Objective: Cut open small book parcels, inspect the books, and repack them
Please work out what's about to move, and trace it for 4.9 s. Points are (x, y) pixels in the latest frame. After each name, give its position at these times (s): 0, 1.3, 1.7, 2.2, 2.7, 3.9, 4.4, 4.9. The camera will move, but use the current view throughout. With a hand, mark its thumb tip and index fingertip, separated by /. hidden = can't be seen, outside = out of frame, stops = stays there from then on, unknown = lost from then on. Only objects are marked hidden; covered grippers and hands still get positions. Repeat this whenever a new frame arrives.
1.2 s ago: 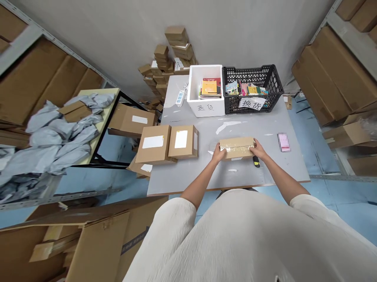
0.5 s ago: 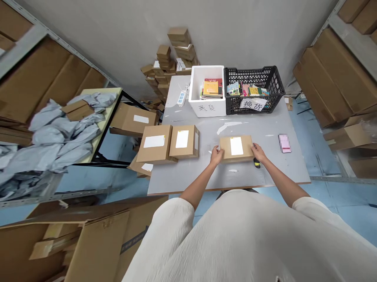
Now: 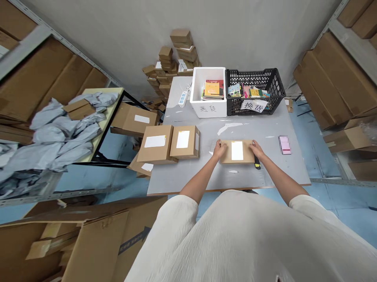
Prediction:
small taped cardboard parcel: (237, 151) (241, 140) (236, 139) (235, 140) (235, 138) (235, 146) (234, 146) (243, 146)
black and yellow utility knife: (257, 163) (257, 163) (257, 163) (257, 163) (257, 163) (257, 163) (256, 156) (273, 149)
right hand: (249, 144)/(252, 139) (255, 139)/(254, 135) (240, 141)/(240, 134) (244, 143)/(244, 137) (246, 139)/(245, 135) (252, 149)/(250, 145) (254, 162)/(257, 158) (273, 151)/(272, 151)

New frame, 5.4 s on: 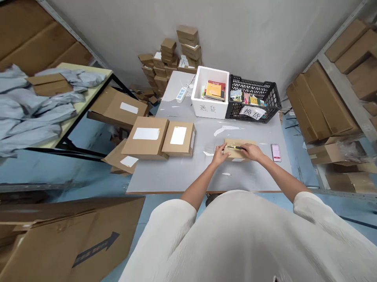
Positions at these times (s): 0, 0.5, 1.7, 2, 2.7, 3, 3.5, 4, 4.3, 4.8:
black and yellow utility knife: (239, 148) (238, 148) (255, 148) (265, 149) (266, 152) (261, 152) (262, 158) (260, 157) (258, 155) (262, 150)
left hand: (230, 153)/(227, 143) (230, 154)/(227, 143) (227, 154)/(233, 146) (225, 154)/(232, 147) (243, 158)/(246, 151) (239, 160)/(243, 152) (239, 159)/(242, 150) (241, 150)/(244, 145) (242, 149)/(245, 144) (242, 155)/(242, 147)
right hand: (242, 150)/(239, 149) (240, 149)/(238, 148) (257, 149)/(256, 150) (268, 150)/(265, 151) (268, 154)/(264, 152) (263, 154)/(259, 154) (261, 159)/(260, 161) (260, 159)/(256, 155) (258, 158)/(255, 153) (261, 153)/(260, 148)

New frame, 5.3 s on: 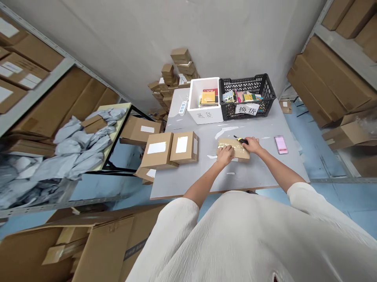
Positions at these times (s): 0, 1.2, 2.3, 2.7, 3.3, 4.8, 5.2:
black and yellow utility knife: (242, 140) (245, 140) (253, 147) (255, 150) (260, 150) (253, 148) (250, 144)
left hand: (233, 156)/(234, 151) (235, 161)/(240, 144) (238, 158)/(240, 151) (238, 158)/(239, 150) (237, 149)/(239, 140) (231, 158)/(228, 144) (230, 157)/(225, 145)
right hand: (244, 144)/(244, 143) (245, 143)/(246, 142) (255, 149)/(254, 149) (254, 153)/(257, 155) (259, 150)/(259, 153) (253, 150)/(252, 148) (250, 148)/(250, 146)

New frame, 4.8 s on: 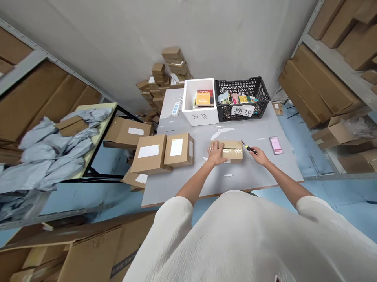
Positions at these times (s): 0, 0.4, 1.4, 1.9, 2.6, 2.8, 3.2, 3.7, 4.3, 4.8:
small taped cardboard parcel: (227, 151) (231, 151) (234, 147) (233, 143) (238, 155) (238, 153) (236, 146) stops
black and yellow utility knife: (249, 149) (246, 145) (252, 149) (251, 150) (257, 144) (257, 144) (246, 140) (234, 143) (232, 144) (242, 142)
left hand: (228, 160)/(224, 145) (227, 158)/(222, 146) (224, 148)/(218, 142) (226, 153)/(222, 145) (225, 149)/(222, 148) stops
right hand: (250, 151)/(249, 149) (247, 149)/(247, 147) (251, 147)/(252, 148) (249, 147)/(250, 149) (254, 141)/(256, 144) (255, 140)/(256, 142) (249, 141)/(247, 143) (236, 145)/(234, 144) (234, 144)/(234, 144) (244, 143)/(244, 143)

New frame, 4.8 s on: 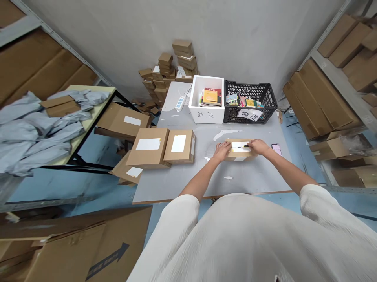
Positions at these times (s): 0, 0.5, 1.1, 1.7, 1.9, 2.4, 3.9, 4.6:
small taped cardboard parcel: (240, 149) (241, 149) (239, 149) (232, 150) stops
black and yellow utility knife: (247, 146) (263, 146) (263, 147) (255, 152) (256, 155) (259, 155) (256, 150) (237, 143)
left hand: (227, 152)/(234, 146) (226, 151)/(232, 148) (245, 157)/(246, 149) (236, 159)/(238, 151) (235, 159)/(238, 151) (237, 158)/(238, 149) (237, 149)/(239, 141) (235, 160)/(234, 150)
right hand: (249, 147)/(248, 148) (266, 147)/(264, 147) (267, 149)/(264, 148) (258, 153)/(257, 157) (256, 155)/(256, 159) (258, 155)/(259, 157) (259, 153)/(256, 148) (240, 146)/(238, 143)

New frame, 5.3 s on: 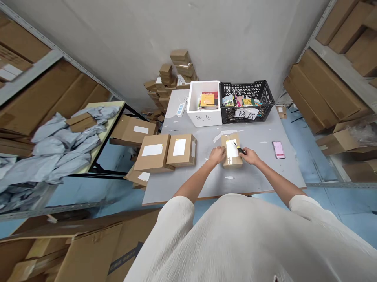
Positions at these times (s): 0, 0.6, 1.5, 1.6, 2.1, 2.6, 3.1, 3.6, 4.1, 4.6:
black and yellow utility knife: (241, 150) (245, 142) (247, 150) (248, 150) (246, 150) (250, 156) (249, 158) (248, 157) (250, 154) (250, 153)
left hand: (224, 152)/(225, 151) (235, 162)/(234, 147) (232, 160)/(235, 151) (232, 160)/(234, 151) (232, 161)/(235, 152) (232, 162)/(235, 152) (232, 161)/(235, 152) (236, 162)/(238, 151) (236, 160)/(238, 150) (233, 151)/(236, 144)
right hand: (240, 153)/(240, 152) (243, 144)/(244, 143) (248, 152)/(249, 153) (249, 153)/(249, 153) (250, 151)/(250, 154) (250, 158)/(252, 160) (249, 158)/(250, 161) (247, 157)/(249, 159) (250, 156)/(251, 157) (251, 156)/(249, 154)

